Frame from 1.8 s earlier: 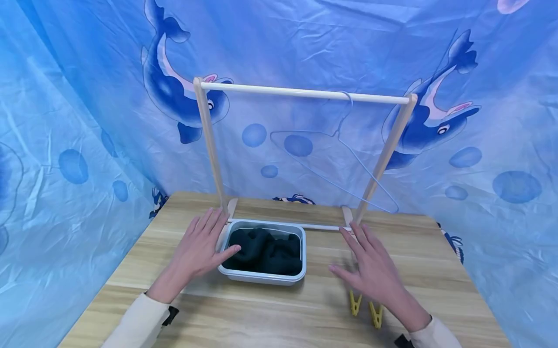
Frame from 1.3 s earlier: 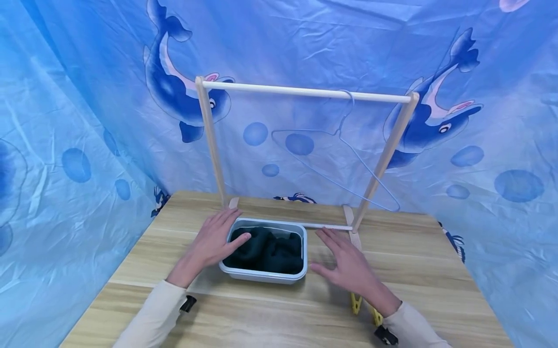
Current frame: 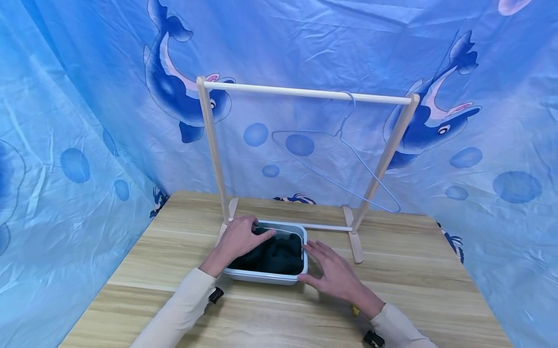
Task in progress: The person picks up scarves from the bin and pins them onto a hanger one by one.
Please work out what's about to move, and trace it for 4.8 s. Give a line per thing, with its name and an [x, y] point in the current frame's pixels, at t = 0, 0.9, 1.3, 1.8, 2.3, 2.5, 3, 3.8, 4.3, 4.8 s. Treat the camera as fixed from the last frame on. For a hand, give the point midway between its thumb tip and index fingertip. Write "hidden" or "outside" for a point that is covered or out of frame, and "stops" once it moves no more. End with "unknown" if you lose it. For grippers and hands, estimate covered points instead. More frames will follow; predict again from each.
dark green scarf: [268, 254] [267, 252] [266, 253] [267, 254] [266, 252] [265, 251] [265, 250] [266, 252] [267, 249] [265, 242]
left hand: [260, 234] [253, 236] [252, 234] [255, 236] [247, 239] [248, 237] [252, 230] [247, 239] [247, 229] [247, 219]

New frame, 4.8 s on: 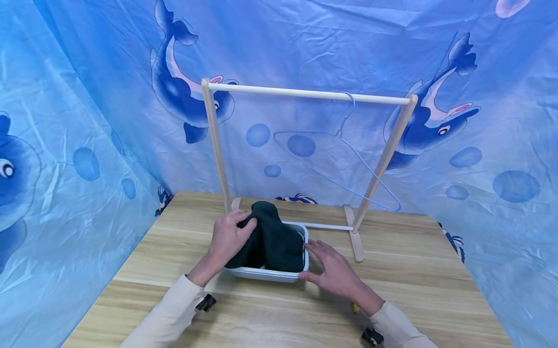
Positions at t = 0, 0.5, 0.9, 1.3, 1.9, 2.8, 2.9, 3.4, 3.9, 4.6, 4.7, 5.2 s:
dark green scarf: [267, 240] [264, 236] [261, 231] [258, 227] [256, 222] [255, 224] [256, 225] [260, 229] [262, 233] [264, 240] stops
light blue wire hanger: [337, 151] [337, 151] [337, 151] [337, 151] [337, 151] [337, 151] [337, 151] [338, 151] [339, 150] [344, 139] stops
left hand: [249, 217] [246, 209] [243, 202] [240, 193] [238, 182] [237, 184] [238, 184] [243, 191] [245, 193] [243, 204] stops

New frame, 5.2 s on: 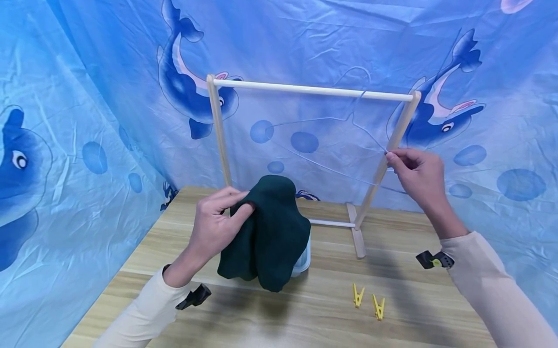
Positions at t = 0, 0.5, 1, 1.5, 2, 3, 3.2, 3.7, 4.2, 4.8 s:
light blue wire hanger: [348, 133] [329, 158] [309, 174] [298, 187] [289, 193] [288, 188] [284, 189] [278, 189] [271, 192] [265, 199]
left hand: [247, 200] [249, 203] [250, 204] [254, 198] [258, 188] [260, 193] [263, 190] [266, 191] [261, 189] [256, 189]
right hand: [386, 155] [369, 174] [348, 189] [336, 202] [327, 208] [324, 207] [321, 209] [319, 210] [315, 216] [314, 223]

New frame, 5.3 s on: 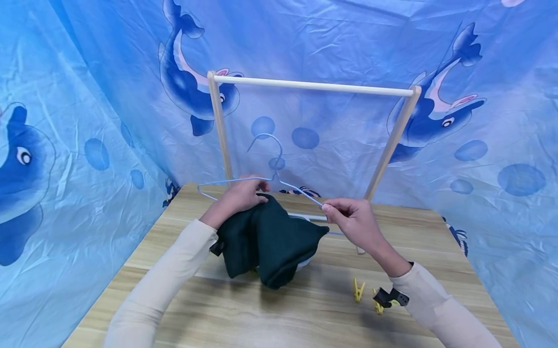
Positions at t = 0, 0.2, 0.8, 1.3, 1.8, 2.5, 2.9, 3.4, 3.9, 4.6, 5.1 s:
dark green scarf: [270, 239] [270, 239] [271, 242] [272, 238] [279, 236] [285, 240] [290, 237] [293, 234] [293, 233] [282, 228] [285, 226]
light blue wire hanger: [275, 189] [275, 188] [276, 190] [271, 192] [268, 187] [272, 180] [277, 177] [278, 171] [279, 170] [285, 167] [287, 164]
left hand: [262, 196] [263, 198] [266, 218] [266, 207] [278, 198] [277, 207] [255, 213] [232, 217] [230, 223] [233, 183] [226, 191]
right hand: [319, 210] [319, 209] [320, 209] [316, 213] [314, 209] [318, 197] [323, 193] [328, 185] [329, 184] [331, 185] [336, 182]

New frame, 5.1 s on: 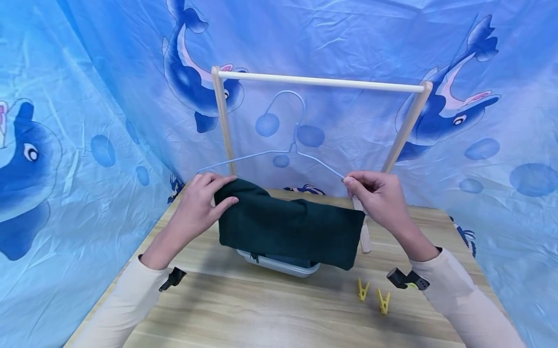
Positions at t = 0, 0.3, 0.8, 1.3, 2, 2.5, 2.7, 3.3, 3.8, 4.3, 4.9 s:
dark green scarf: [289, 226] [290, 227] [286, 230] [285, 223] [280, 230] [277, 232] [276, 230] [278, 232] [286, 228] [293, 225] [298, 223]
light blue wire hanger: [292, 163] [290, 161] [287, 161] [288, 159] [282, 165] [281, 166] [281, 166] [281, 166] [286, 162] [293, 160] [300, 156]
left hand: [230, 189] [236, 192] [293, 211] [289, 193] [298, 217] [312, 218] [310, 214] [314, 219] [290, 209] [261, 197] [242, 193]
right hand: [342, 182] [342, 178] [339, 178] [334, 182] [334, 182] [332, 184] [330, 185] [330, 184] [335, 179] [342, 176] [349, 174]

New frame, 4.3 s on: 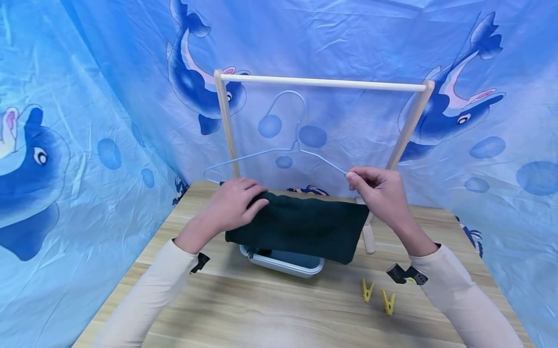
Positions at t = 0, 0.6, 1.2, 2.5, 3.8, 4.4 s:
left hand: [263, 198] [245, 194] [240, 193] [237, 166] [231, 171] [227, 163]
right hand: [344, 177] [351, 174] [353, 175] [350, 172] [347, 177] [380, 181]

